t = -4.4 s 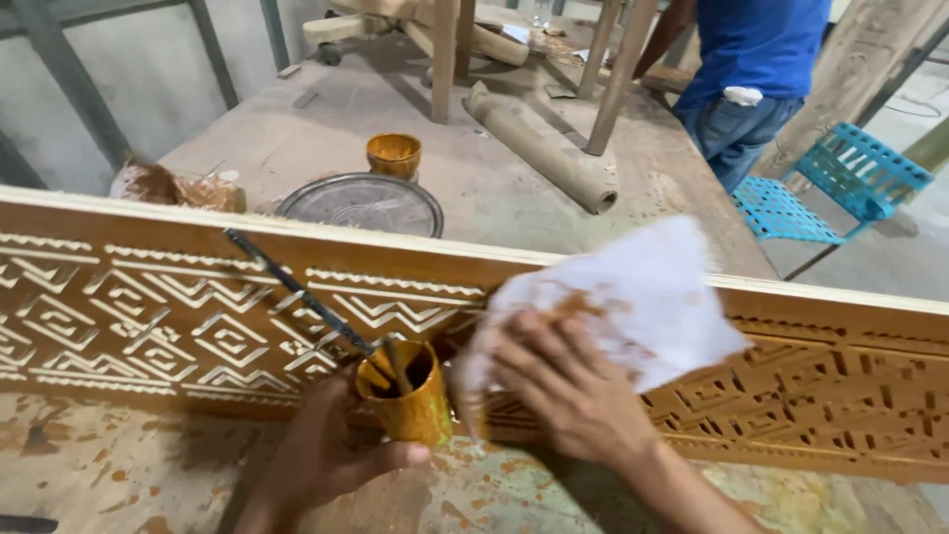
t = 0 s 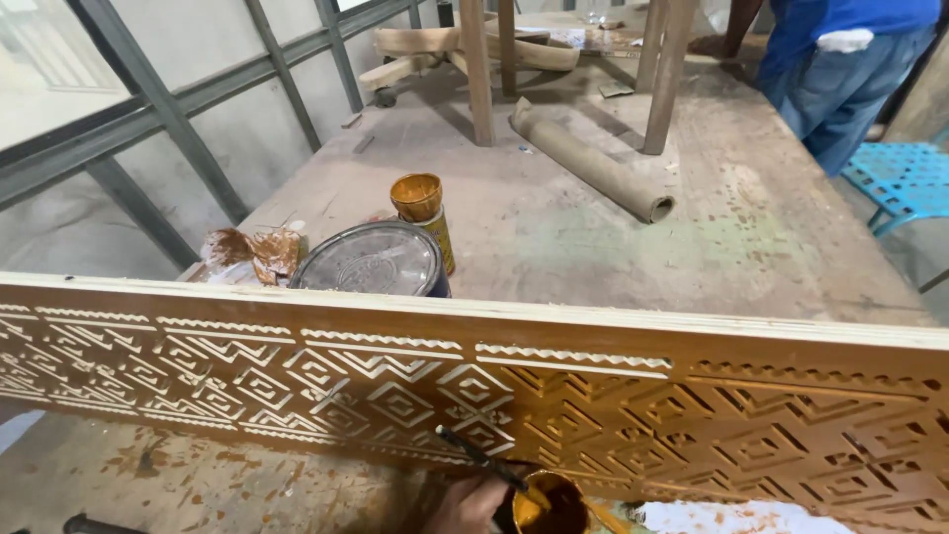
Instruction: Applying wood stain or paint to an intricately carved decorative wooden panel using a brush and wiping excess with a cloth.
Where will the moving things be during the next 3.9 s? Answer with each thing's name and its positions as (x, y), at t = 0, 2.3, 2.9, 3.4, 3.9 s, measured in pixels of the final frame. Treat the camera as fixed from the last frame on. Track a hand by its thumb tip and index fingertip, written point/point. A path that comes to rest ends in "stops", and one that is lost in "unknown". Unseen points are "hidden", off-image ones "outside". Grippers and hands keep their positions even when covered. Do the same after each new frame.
thin orange-stained paintbrush: hidden hidden outside (887, 494) (819, 475)

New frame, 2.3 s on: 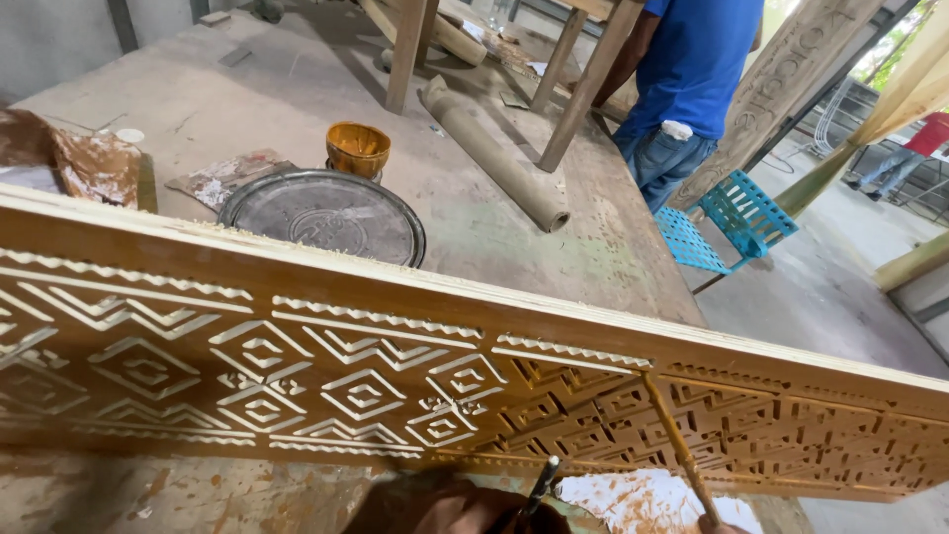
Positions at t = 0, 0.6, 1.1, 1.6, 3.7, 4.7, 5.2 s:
stain-coated cup with dark brush: hidden outside outside outside (534, 526) (522, 501) (518, 493)
thin orange-stained paintbrush: hidden (730, 447) (703, 447) (690, 439) hidden hidden hidden

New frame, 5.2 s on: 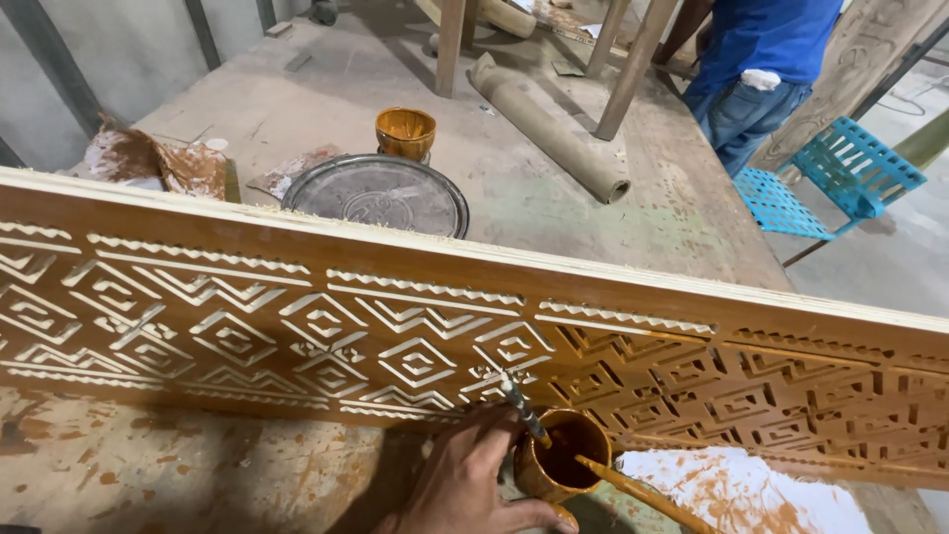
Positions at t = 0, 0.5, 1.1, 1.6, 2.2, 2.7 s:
thin orange-stained paintbrush: hidden (749, 425) (761, 405) (741, 395) (740, 401) (742, 394)
left hand: outside/(529, 411) (562, 516)/(523, 407) (555, 485)/(520, 400) (541, 471)/(519, 402) (504, 439)/(526, 405) (559, 515)/(536, 408)

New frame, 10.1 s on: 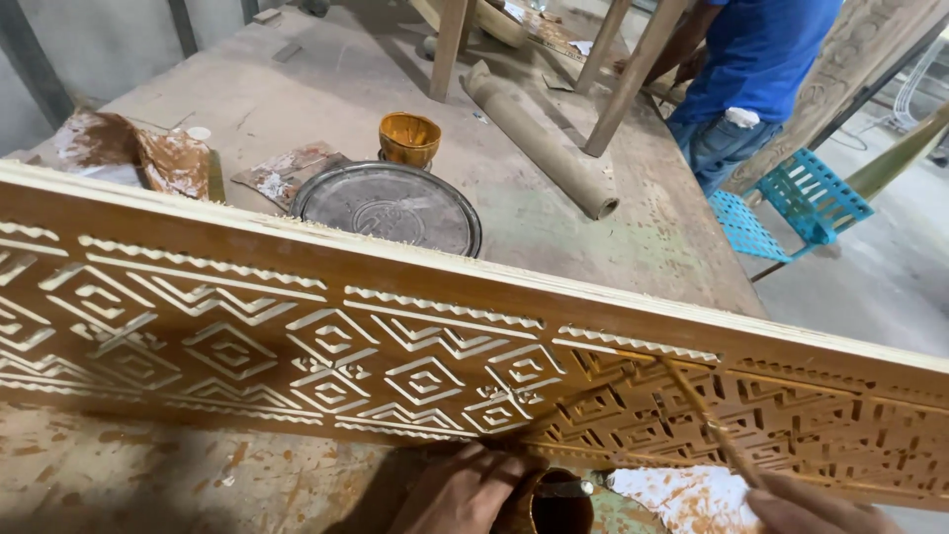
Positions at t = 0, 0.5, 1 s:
thin orange-stained paintbrush: (712, 424) (697, 423) (682, 423)

